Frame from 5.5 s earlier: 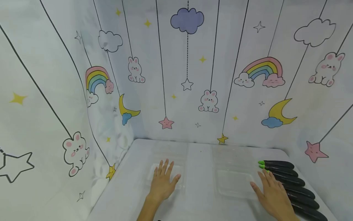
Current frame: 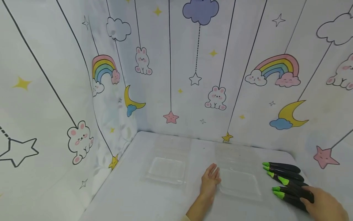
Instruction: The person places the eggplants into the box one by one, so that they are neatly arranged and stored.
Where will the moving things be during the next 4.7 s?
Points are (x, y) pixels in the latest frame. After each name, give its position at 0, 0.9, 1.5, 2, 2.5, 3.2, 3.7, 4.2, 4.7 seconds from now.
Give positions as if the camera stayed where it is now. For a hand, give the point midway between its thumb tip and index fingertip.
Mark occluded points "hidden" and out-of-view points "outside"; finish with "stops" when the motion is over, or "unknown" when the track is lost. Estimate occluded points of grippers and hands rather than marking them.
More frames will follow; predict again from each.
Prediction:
dark eggplant with green stem: (298, 190) (284, 179) (272, 173) (265, 170) (257, 168) (248, 167) (244, 169) (241, 171) (239, 170)
right hand: (308, 201) (289, 184) (277, 177) (270, 173) (261, 172) (252, 170) (248, 172) (245, 173) (242, 173)

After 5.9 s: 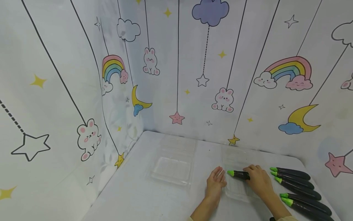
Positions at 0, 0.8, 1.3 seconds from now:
right hand: (248, 177) (254, 178) (267, 178)

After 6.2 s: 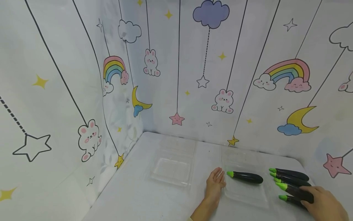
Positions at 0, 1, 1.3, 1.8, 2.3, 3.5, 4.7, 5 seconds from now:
dark eggplant with green stem: (297, 192) (281, 185) (274, 182) (263, 180) (256, 180) (248, 181) stops
right hand: (307, 201) (287, 189) (281, 187) (270, 184) (262, 184) (253, 185) stops

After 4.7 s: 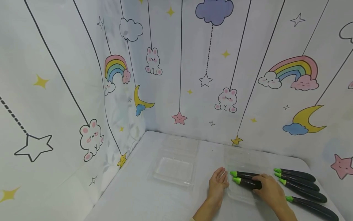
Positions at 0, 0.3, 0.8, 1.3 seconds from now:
right hand: (256, 188) (257, 187) (263, 184) (273, 185)

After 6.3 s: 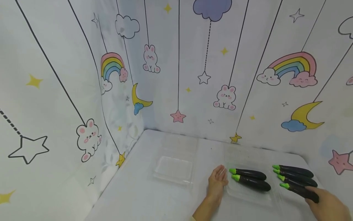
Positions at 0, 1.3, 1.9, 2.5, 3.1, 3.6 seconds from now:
dark eggplant with green stem: (301, 192) (277, 184) (265, 185) (258, 184) (252, 186) (252, 187)
right hand: (312, 202) (286, 190) (272, 189) (265, 187) (258, 189) (255, 190)

